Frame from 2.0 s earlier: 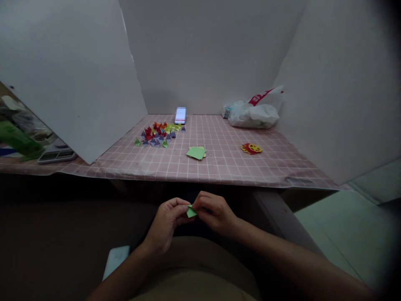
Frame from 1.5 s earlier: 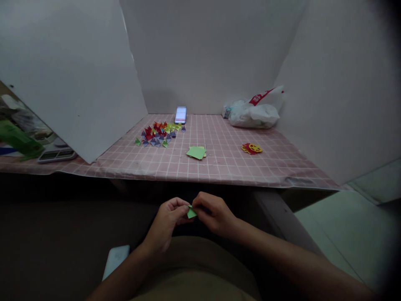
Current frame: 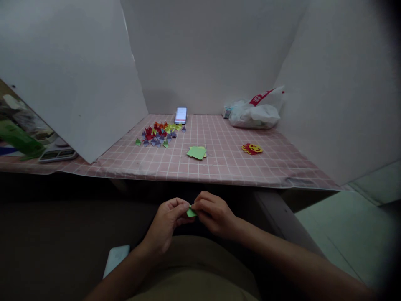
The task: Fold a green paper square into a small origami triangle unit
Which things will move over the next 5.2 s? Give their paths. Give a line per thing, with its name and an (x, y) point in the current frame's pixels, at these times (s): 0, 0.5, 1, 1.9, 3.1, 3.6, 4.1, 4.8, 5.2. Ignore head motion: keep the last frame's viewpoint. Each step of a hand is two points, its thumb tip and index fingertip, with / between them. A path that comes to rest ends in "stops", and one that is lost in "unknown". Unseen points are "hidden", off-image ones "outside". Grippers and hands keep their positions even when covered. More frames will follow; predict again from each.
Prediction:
right hand: (196, 211)/(195, 217) (196, 204)/(196, 208) (194, 205)/(196, 209) (194, 205)/(196, 208) (194, 201)/(197, 206) (194, 205)/(197, 208) stops

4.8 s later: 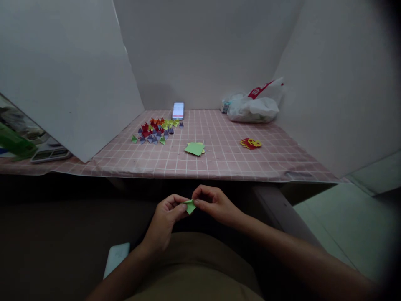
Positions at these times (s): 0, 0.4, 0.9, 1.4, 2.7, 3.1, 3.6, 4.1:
small folded green paper: (190, 207) (192, 208) (190, 207) (191, 208) (192, 209) (192, 209) (188, 199) (189, 198)
left hand: (189, 204)/(190, 203) (191, 205)/(191, 205) (188, 199)/(191, 206) (191, 203)/(190, 206) (192, 202)/(192, 204) (194, 202)/(192, 205) (186, 196)/(184, 197) (188, 199)/(186, 199)
right hand: (194, 202)/(195, 204) (195, 201)/(194, 205) (197, 203)/(195, 207) (194, 204)/(194, 206) (193, 203)/(196, 208) (194, 203)/(196, 207) (192, 205)/(187, 208) (194, 201)/(193, 204)

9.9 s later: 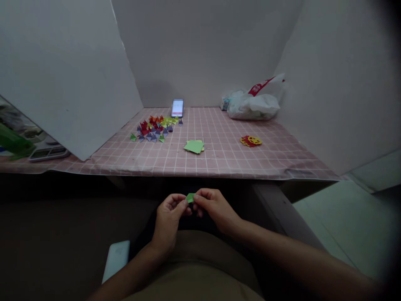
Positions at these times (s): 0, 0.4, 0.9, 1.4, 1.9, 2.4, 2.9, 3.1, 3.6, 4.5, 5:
small folded green paper: (190, 198) (190, 202) (187, 203) (189, 200) (188, 199) (188, 199) (189, 201) (188, 202) (187, 200) (188, 203) (188, 212)
left hand: (189, 199)/(186, 199) (191, 202)/(190, 202) (187, 202)/(187, 201) (186, 200)/(186, 198) (186, 199)/(186, 197) (184, 200)/(185, 201) (185, 203)/(186, 205) (184, 203)/(185, 206) (185, 203)/(185, 199) (186, 200)/(186, 204) (186, 203)/(185, 208)
right hand: (192, 196)/(195, 204) (192, 199)/(194, 202) (193, 202)/(193, 204) (188, 203)/(190, 203) (191, 198)/(194, 204) (192, 198)/(194, 203) (190, 201)/(194, 207) (189, 202)/(195, 208) (191, 200)/(195, 206) (189, 201)/(194, 208) (188, 206)/(190, 211)

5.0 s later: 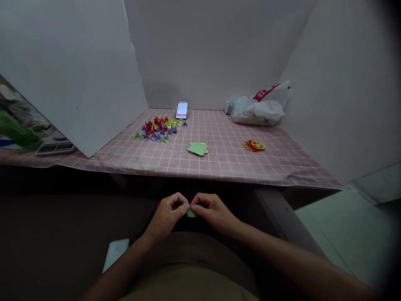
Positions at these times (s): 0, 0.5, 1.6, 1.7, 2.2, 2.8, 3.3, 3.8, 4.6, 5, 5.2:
small folded green paper: (190, 212) (191, 206) (193, 209) (193, 212) (194, 210) (195, 202) (192, 200) (191, 203) (193, 207) (195, 208) (196, 210)
left hand: (189, 204)/(188, 209) (192, 202)/(191, 208) (195, 210)/(193, 217) (196, 210)/(192, 218) (196, 208)/(194, 216) (196, 204)/(195, 212) (197, 203)/(194, 210) (199, 205)/(195, 214) (193, 202)/(191, 213) (193, 204)/(192, 214) (195, 206)/(194, 213)
right hand: (191, 207)/(193, 212) (192, 203)/(195, 210) (192, 199)/(196, 210) (192, 202)/(195, 210) (192, 201)/(197, 209) (196, 194)/(198, 205) (193, 199)/(197, 204) (194, 199)/(198, 206) (194, 198)/(198, 206) (194, 197)/(200, 209) (194, 196)/(201, 210)

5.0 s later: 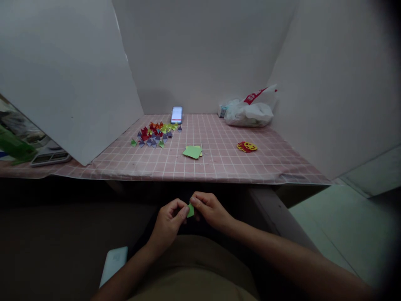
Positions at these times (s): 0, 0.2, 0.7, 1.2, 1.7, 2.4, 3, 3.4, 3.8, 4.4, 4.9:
small folded green paper: (190, 211) (192, 212) (185, 213) (184, 208) (186, 201) (187, 205) (188, 206) (186, 204) (186, 204) (185, 205) (187, 208)
left hand: (189, 207)/(188, 217) (190, 208)/(190, 215) (186, 204)/(184, 210) (184, 200)/(185, 207) (186, 205)/(182, 204) (187, 206)/(185, 207) (187, 206)/(183, 206) (186, 205)/(182, 206) (186, 206)/(184, 204) (185, 206)/(183, 204) (186, 205)/(187, 204)
right hand: (189, 200)/(196, 212) (189, 199)/(197, 212) (188, 211)/(190, 217) (186, 210)/(190, 216) (189, 206)/(191, 210) (189, 204)/(191, 210) (189, 202)/(190, 207) (188, 204)/(190, 207) (189, 205)/(190, 205) (191, 205)/(188, 206) (190, 206)/(192, 211)

